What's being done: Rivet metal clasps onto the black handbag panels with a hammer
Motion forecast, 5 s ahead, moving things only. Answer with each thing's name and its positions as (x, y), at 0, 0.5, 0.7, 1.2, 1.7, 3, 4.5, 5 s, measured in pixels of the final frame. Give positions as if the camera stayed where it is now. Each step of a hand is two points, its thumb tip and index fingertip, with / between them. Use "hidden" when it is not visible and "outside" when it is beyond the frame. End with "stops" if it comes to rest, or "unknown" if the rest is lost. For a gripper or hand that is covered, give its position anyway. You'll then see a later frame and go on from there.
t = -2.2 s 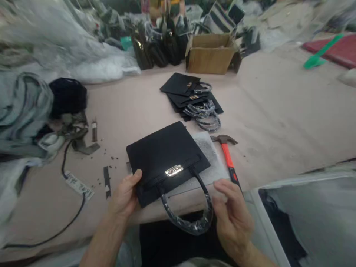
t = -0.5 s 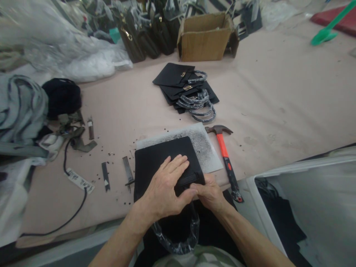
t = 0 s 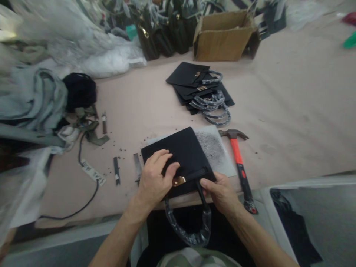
black handbag panel with wrapped handle: (178, 159) (183, 163) (177, 164) (182, 162) (177, 160) (174, 160) (173, 163) (171, 163)
two-pronged metal punch: (137, 166) (137, 166) (139, 169) (131, 160) (184, 165) (187, 167) (192, 188) (185, 197)
left hand: (176, 161)/(174, 155) (147, 165)/(140, 170) (143, 168)/(137, 174) (137, 158)/(132, 160) (191, 167)/(183, 163) (189, 166)/(186, 161) (193, 180)/(195, 181) (191, 188)/(193, 185)
right hand: (202, 181)/(204, 185) (202, 176)/(207, 183) (201, 178)/(204, 184) (205, 180)/(206, 182) (203, 182)/(203, 186) (200, 182)/(200, 184) (200, 181)/(198, 181) (195, 183)/(195, 180)

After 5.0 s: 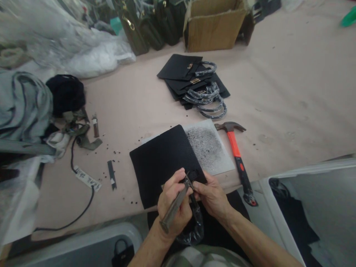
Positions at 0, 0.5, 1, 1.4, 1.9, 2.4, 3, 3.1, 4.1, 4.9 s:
claw hammer with orange handle: (238, 156) (238, 156) (238, 156) (238, 156) (238, 156) (241, 159) (267, 181) (254, 184) hidden (247, 156)
two-pronged metal punch: (176, 204) (175, 205) (175, 199) (169, 170) (181, 169) (182, 164) (183, 161) (183, 159) (184, 161) (185, 163)
left hand: (186, 188)/(187, 186) (185, 187)/(185, 186) (184, 185)/(187, 184) (179, 170)/(180, 169) (185, 172)/(188, 170) (185, 172)/(188, 172) (186, 172)/(188, 173) (185, 171)/(188, 172) (186, 172)/(190, 172) (189, 172)/(191, 171)
right hand: (191, 182)/(191, 179) (189, 182)/(189, 179) (190, 183)/(189, 180) (185, 178)/(185, 179) (216, 169)/(216, 167) (241, 173)/(244, 169) (282, 213)/(293, 221) (272, 217)/(285, 223) unknown

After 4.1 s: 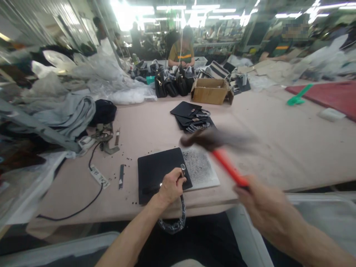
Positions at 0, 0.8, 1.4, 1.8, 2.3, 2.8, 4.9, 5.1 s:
black handbag panel with wrapped handle: (162, 172) (162, 172) (163, 171) (164, 170) (167, 166) stops
two-pronged metal punch: (183, 168) (184, 169) (120, 172) (120, 186) (138, 169) (134, 176) (147, 173) (148, 174)
left hand: (183, 177)/(186, 177) (185, 177)/(187, 176) (133, 172)/(133, 173) (133, 185)/(134, 182) (149, 171)/(152, 169) (143, 178)/(145, 176) (151, 179)/(154, 176) (152, 180)/(155, 177)

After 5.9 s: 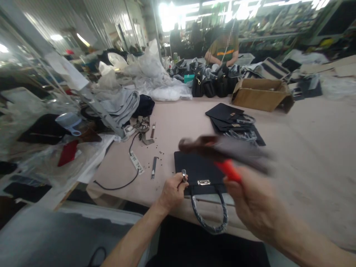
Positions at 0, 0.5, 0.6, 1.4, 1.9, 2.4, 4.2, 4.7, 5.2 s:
black handbag panel with wrapped handle: (200, 173) (200, 173) (200, 173) (200, 173) (200, 173) (198, 170) (196, 167) (199, 174) (198, 170)
claw hammer with orange handle: (236, 178) (232, 179) (247, 178) (249, 186) (270, 189) (276, 200) stops
two-pronged metal punch: (184, 174) (182, 175) (182, 176) (159, 167) (164, 163) (161, 169) stops
flat dark metal punch: (154, 167) (154, 167) (154, 167) (154, 167) (154, 167) (154, 167) hidden (186, 164) (188, 175)
left hand: (184, 183)/(188, 181) (184, 183)/(188, 180) (184, 183)/(188, 180) (170, 169)/(170, 171) (174, 172)/(172, 170) (187, 189)/(193, 189) unknown
right hand: (227, 178)/(230, 188) (229, 180)/(233, 189) (241, 175)/(245, 186) (243, 181)/(246, 188) (256, 180)/(256, 177) (222, 187)/(217, 187) (203, 196)/(209, 183) (210, 196)/(214, 183) (209, 191)/(212, 181)

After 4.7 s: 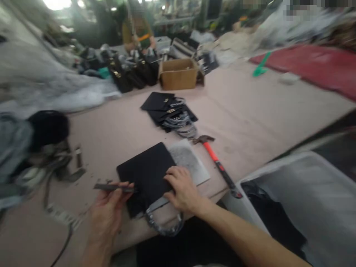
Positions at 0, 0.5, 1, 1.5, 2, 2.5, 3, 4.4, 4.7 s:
flat dark metal punch: (113, 188) (118, 197) (121, 196) (128, 191) (128, 187) (129, 184) (131, 183) stops
left hand: (121, 185)/(120, 182) (132, 196)/(132, 192) (139, 195)/(139, 190) (143, 195)/(143, 189) (142, 192)/(142, 188) (142, 190)/(144, 186) stops

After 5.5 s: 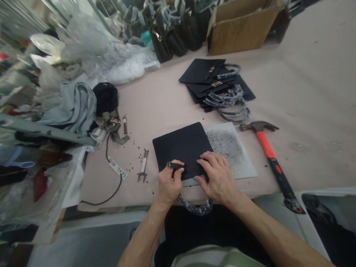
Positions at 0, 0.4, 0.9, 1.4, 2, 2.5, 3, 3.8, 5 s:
claw hammer with orange handle: (271, 158) (271, 158) (279, 163) (231, 176) (227, 188) (213, 150) (215, 148) (214, 149) (252, 169)
flat dark metal punch: (175, 165) (178, 165) (179, 163) (181, 164) (183, 167) (179, 168) (180, 176) (178, 165) (187, 163)
left hand: (180, 167)/(183, 165) (181, 168)/(184, 166) (181, 168)/(185, 166) (183, 168)/(185, 166) (183, 168)/(186, 167) (183, 171)/(185, 167) (182, 172)/(184, 169) (184, 166)/(186, 164) (188, 167)/(191, 165)
right hand: (197, 176)/(196, 163) (247, 159)/(250, 150) (261, 155)/(266, 155) (222, 178)/(235, 188) (227, 188)/(238, 197) (202, 154)/(210, 151) (203, 154)/(210, 150) (203, 154)/(210, 149) (245, 179)/(256, 192)

